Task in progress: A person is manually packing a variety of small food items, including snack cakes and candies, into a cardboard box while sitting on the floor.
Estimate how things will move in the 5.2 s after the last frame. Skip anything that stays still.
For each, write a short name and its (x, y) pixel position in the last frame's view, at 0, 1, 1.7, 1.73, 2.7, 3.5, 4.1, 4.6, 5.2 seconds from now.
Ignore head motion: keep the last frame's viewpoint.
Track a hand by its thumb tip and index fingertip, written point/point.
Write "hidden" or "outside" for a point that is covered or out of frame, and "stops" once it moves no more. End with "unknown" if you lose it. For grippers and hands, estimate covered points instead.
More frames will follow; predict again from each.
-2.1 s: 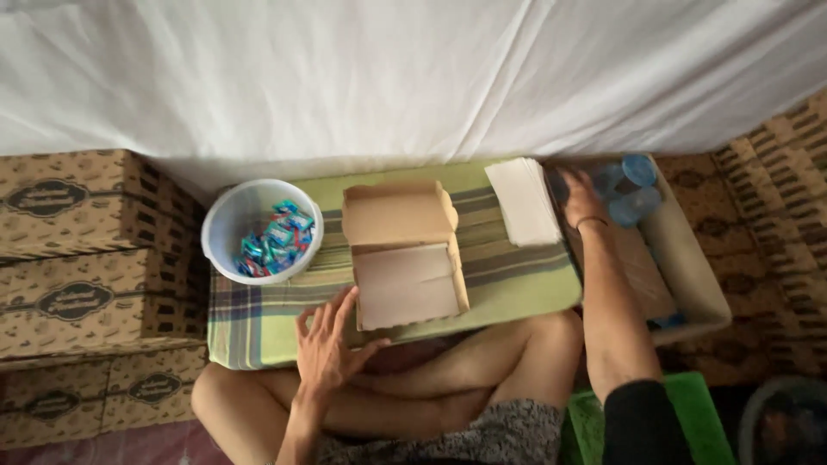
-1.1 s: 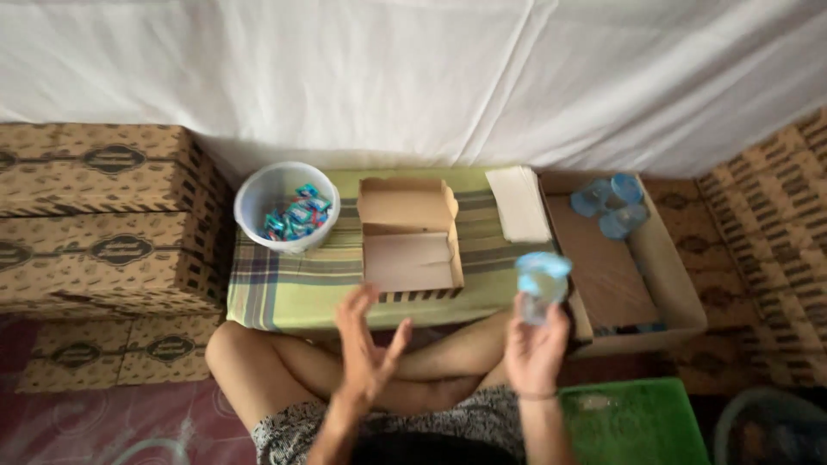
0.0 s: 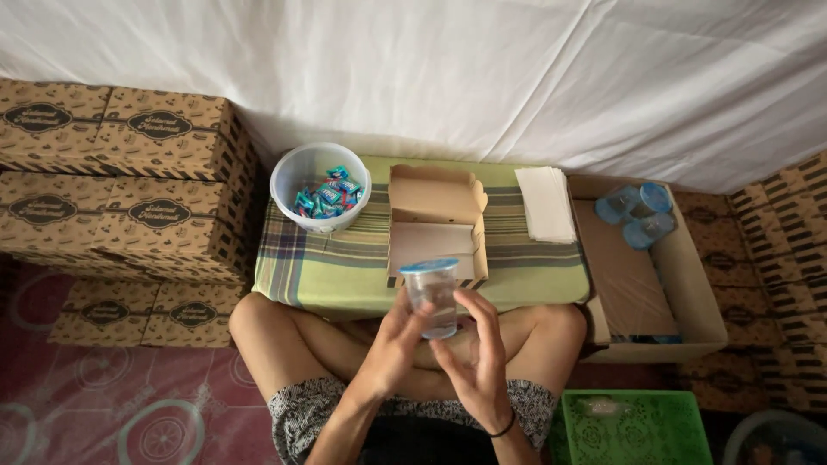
clear water cup with blue lid: (433, 297) (447, 297) (475, 317) (475, 320) (450, 280) (417, 249) stops
left hand: (422, 307)/(434, 277) (449, 326)/(421, 274) (468, 338)/(466, 289) (467, 339)/(466, 291) (444, 266)/(439, 239) (417, 226)/(415, 223) (406, 234)/(405, 233) (404, 235)/(405, 233) (389, 254)/(382, 225)
right hand: (430, 340)/(458, 292) (465, 317)/(476, 282) (504, 316)/(477, 271) (503, 318)/(476, 271) (464, 261)/(472, 232) (433, 227)/(432, 230) (423, 235)/(428, 235) (437, 248)/(426, 235) (520, 261)/(510, 253)

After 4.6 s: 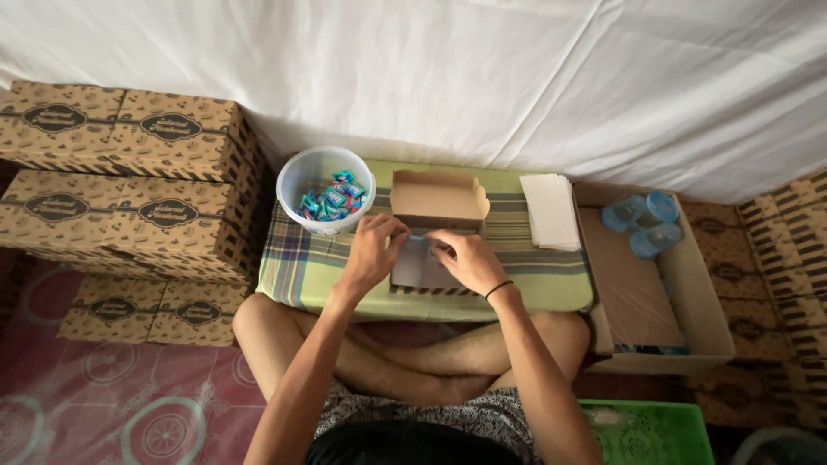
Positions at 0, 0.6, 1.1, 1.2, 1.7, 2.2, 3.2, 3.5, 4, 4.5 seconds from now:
thin clear plastic straw: hidden hidden hidden hidden hidden (575, 275) (449, 294) (446, 295) (457, 246) (447, 234)
left hand: (405, 237)/(407, 236) (391, 256)/(384, 228) (370, 270)/(368, 264) (369, 269)/(368, 266) (371, 270)/(371, 269) (378, 282)/(375, 268) (423, 300)/(420, 291) (422, 297)/(422, 289) (390, 267)/(370, 238) (371, 270)/(367, 249)
right hand: (438, 250)/(428, 238) (522, 264)/(511, 255) (637, 311)/(641, 297) (635, 308)/(635, 300) (638, 299)/(641, 297) (580, 282)/(589, 274) (478, 302)/(477, 295) (479, 298)/(476, 295) (489, 257)/(484, 248) (471, 233)/(466, 227)

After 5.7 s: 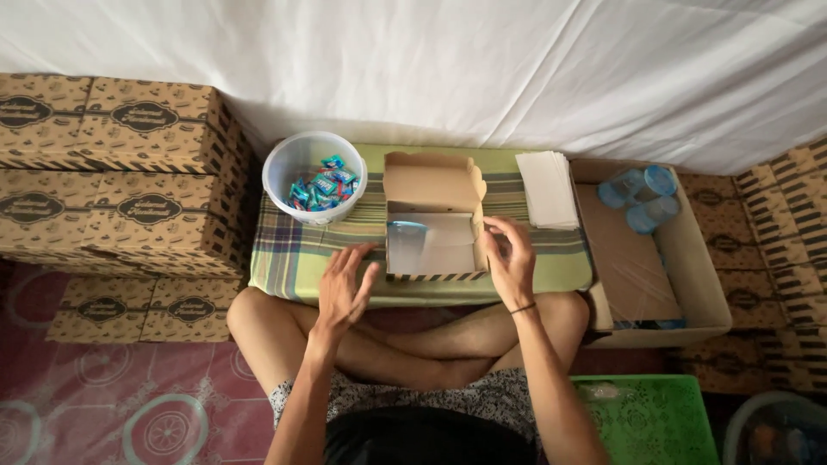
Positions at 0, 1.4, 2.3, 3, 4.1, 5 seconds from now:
purple and white cake in clear wrap: (601, 391) (601, 391) (639, 364) (450, 322) (435, 324) (424, 343)
left hand: (382, 266)/(376, 244) (410, 283)/(395, 244) (362, 282)/(362, 249) (433, 316)/(437, 317) (408, 303)/(419, 304) (435, 313)/(435, 311)
right hand: (485, 234)/(483, 220) (643, 405)/(655, 401) (681, 368)/(669, 356) (482, 314)/(487, 298) (460, 300)/(462, 295) (446, 339)/(446, 326)

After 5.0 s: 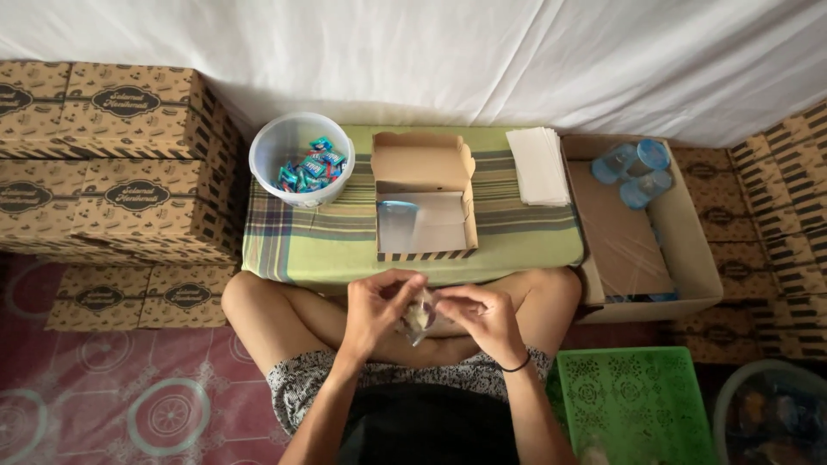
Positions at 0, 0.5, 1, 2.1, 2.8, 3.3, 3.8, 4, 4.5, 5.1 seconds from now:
purple and white cake in clear wrap: (419, 314) (422, 302) (430, 300) (448, 304) (457, 301) (439, 297) (445, 296) (445, 281) (453, 216) (440, 228)
left hand: (428, 282)/(428, 280) (410, 263)/(411, 261) (412, 267)/(416, 267) (426, 277)/(433, 272) (423, 314)/(433, 279) (424, 313)/(424, 278) (434, 312)/(415, 303) (435, 296)/(417, 281) (433, 224)/(429, 206) (428, 211)/(449, 206)
right hand: (440, 308)/(439, 295) (456, 280)/(453, 265) (462, 283)/(472, 264) (472, 290)/(461, 274) (479, 287)/(476, 281) (450, 326)/(451, 272) (447, 322)/(459, 267) (448, 300)/(456, 261) (452, 246)/(479, 201) (458, 226)/(462, 219)

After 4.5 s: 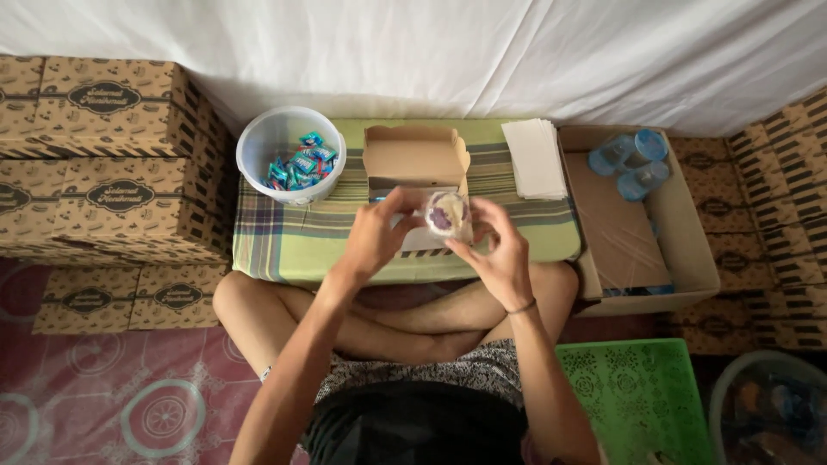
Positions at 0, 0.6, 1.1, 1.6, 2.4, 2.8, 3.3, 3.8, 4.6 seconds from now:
purple and white cake in clear wrap: (446, 214) (434, 226) (438, 234) stops
left hand: (426, 222)/(422, 204) (421, 209)/(442, 203) (420, 219)/(427, 224) (425, 215)/(434, 215) (327, 255)/(332, 238) (325, 260)/(339, 251) (318, 263)/(334, 249) stops
right hand: (446, 244)/(472, 198) (452, 223)/(455, 216) (448, 227)/(454, 227) (481, 226)/(470, 213) (745, 435)/(784, 429) (749, 419)/(775, 401) (763, 391)/(789, 403) (756, 399)/(777, 398) (769, 393)/(784, 403)

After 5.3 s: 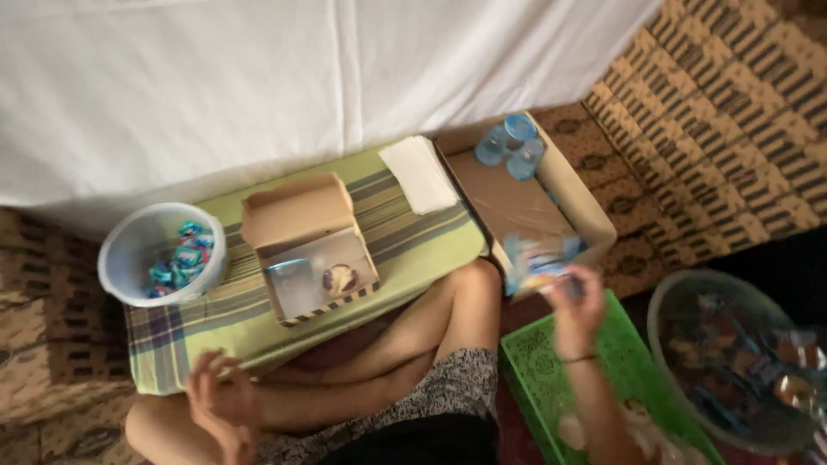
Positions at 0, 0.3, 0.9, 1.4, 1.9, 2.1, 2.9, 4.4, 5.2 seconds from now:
blue Susu Vanila snack packet: (541, 264) (377, 331) (342, 370) (330, 379) (322, 376) (299, 369) (313, 344) (338, 386) (327, 332)
left hand: (243, 369)/(236, 360) (320, 384)/(302, 348) (324, 398)/(308, 367) (302, 377)/(312, 353) (274, 366)/(310, 357) (246, 367)/(283, 351) (314, 387)/(290, 363) (301, 374)/(315, 371) (335, 355)/(311, 318)
right hand: (553, 287)/(571, 271) (400, 347)/(408, 329) (361, 358)/(350, 341) (352, 360)/(340, 344) (359, 344)/(342, 334) (342, 389)/(335, 376) (351, 359)/(340, 329) (359, 345)/(365, 317) (349, 327)/(353, 281)

